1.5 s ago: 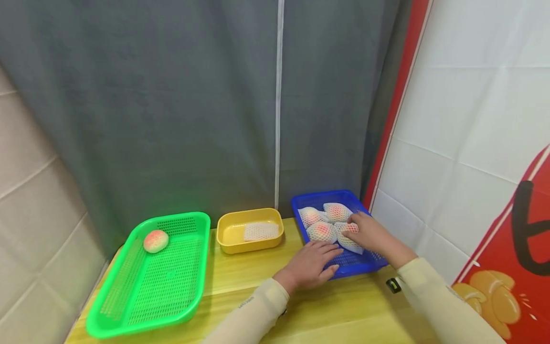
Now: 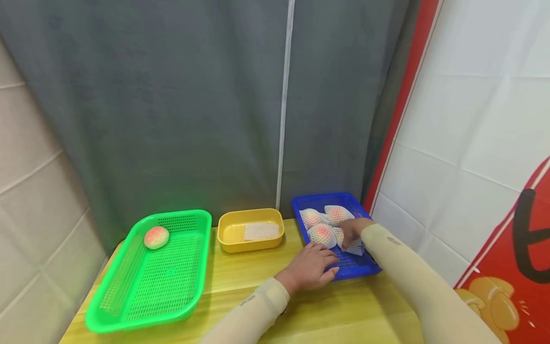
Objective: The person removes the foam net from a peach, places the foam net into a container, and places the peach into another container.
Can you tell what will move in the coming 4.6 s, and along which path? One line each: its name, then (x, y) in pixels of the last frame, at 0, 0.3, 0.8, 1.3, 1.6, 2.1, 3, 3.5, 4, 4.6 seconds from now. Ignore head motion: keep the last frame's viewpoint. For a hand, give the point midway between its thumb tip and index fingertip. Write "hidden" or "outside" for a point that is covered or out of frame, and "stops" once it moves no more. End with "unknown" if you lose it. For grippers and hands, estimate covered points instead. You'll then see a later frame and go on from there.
yellow-pink peach: (343, 237) (344, 233) (343, 222) (328, 226) (320, 230) (294, 242) (265, 261) (262, 281) (256, 288) (254, 286)
white foam net: (346, 241) (348, 238) (345, 224) (327, 227) (317, 230) (291, 242) (263, 261) (260, 281) (254, 288) (252, 286)
left hand: (340, 268) (340, 269) (339, 269) (312, 250) (287, 248) (260, 252) (239, 255) (244, 264) stops
right hand: (343, 242) (346, 236) (345, 225) (328, 230) (317, 234) (290, 247) (264, 268) (262, 286) (257, 294) (251, 291)

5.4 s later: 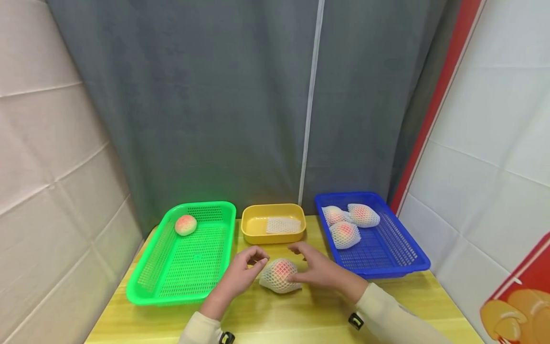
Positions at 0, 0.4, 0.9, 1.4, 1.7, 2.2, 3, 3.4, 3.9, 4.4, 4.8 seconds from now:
yellow-pink peach: (281, 275) (281, 275) (280, 274) (283, 268) (288, 252) (288, 251) (285, 255) (284, 256) (281, 257) (280, 257) (277, 255)
white foam net: (280, 276) (280, 276) (278, 275) (280, 269) (285, 253) (286, 252) (282, 256) stops
right hand: (287, 264) (287, 268) (278, 274) (282, 269) (286, 256) (287, 253) (281, 259) stops

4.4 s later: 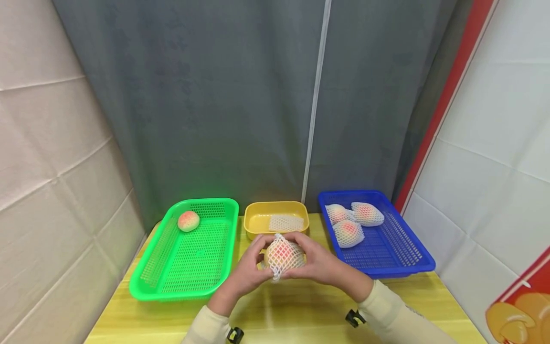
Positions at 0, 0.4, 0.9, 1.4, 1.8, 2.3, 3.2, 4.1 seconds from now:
yellow-pink peach: (283, 256) (280, 254) (276, 251) (272, 251) (272, 252) (270, 253) (264, 251) (263, 250)
white foam net: (284, 257) (283, 254) (282, 252) (283, 253) (288, 255) (296, 260) (289, 219) (283, 196)
left hand: (278, 259) (276, 256) (273, 254) (271, 251) (273, 250) (271, 250) (266, 249) (264, 247)
right hand: (280, 259) (282, 257) (286, 257) (290, 263) (292, 262) (300, 263) (299, 218) (291, 197)

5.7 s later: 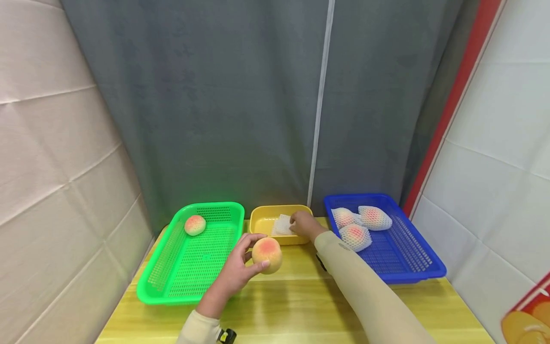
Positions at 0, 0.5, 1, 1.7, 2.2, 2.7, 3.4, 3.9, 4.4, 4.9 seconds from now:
yellow-pink peach: (266, 255) (265, 255) (261, 256) (258, 258) (247, 252) (232, 241) (216, 228) (212, 221) (210, 215) (211, 212)
left hand: (268, 252) (267, 252) (263, 253) (258, 256) (246, 249) (231, 238) (213, 223) (208, 216) (206, 210) (205, 206)
right hand: (291, 228) (291, 216) (289, 238) (303, 270) (304, 275) (301, 277) (304, 281) (305, 283) stops

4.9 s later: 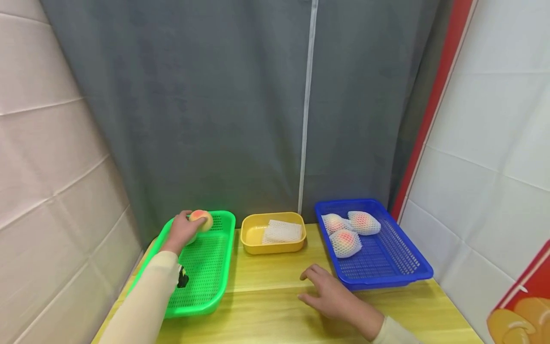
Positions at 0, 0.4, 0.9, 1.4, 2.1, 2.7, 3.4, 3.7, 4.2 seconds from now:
yellow-pink peach: (201, 221) (202, 224) (205, 229) (208, 233) stops
left hand: (195, 215) (197, 221) (201, 227) (204, 232) (203, 229) (238, 237) (272, 275) (280, 270) (314, 266)
right hand: (299, 292) (300, 293) (300, 294) (301, 296) (301, 297) (302, 294) (300, 290) (307, 281) (341, 253)

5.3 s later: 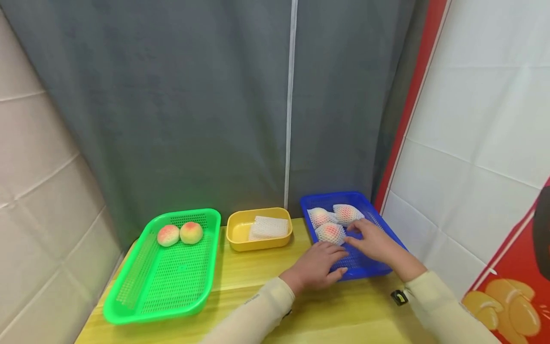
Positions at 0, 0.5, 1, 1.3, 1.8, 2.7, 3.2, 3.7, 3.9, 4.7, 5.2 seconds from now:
peach wrapped in white foam net: (330, 233) (330, 233) (327, 233) (326, 235) (325, 236) (332, 222) (325, 227) (293, 247) (281, 253) (268, 259) (264, 278)
left hand: (349, 264) (350, 266) (349, 268) (349, 268) (348, 269) (344, 266) (306, 256) (261, 254) (251, 255) (246, 256) (249, 263)
right hand: (346, 237) (336, 229) (326, 236) (322, 243) (322, 244) (330, 226) (324, 231) (292, 250) (279, 257) (266, 264) (261, 281)

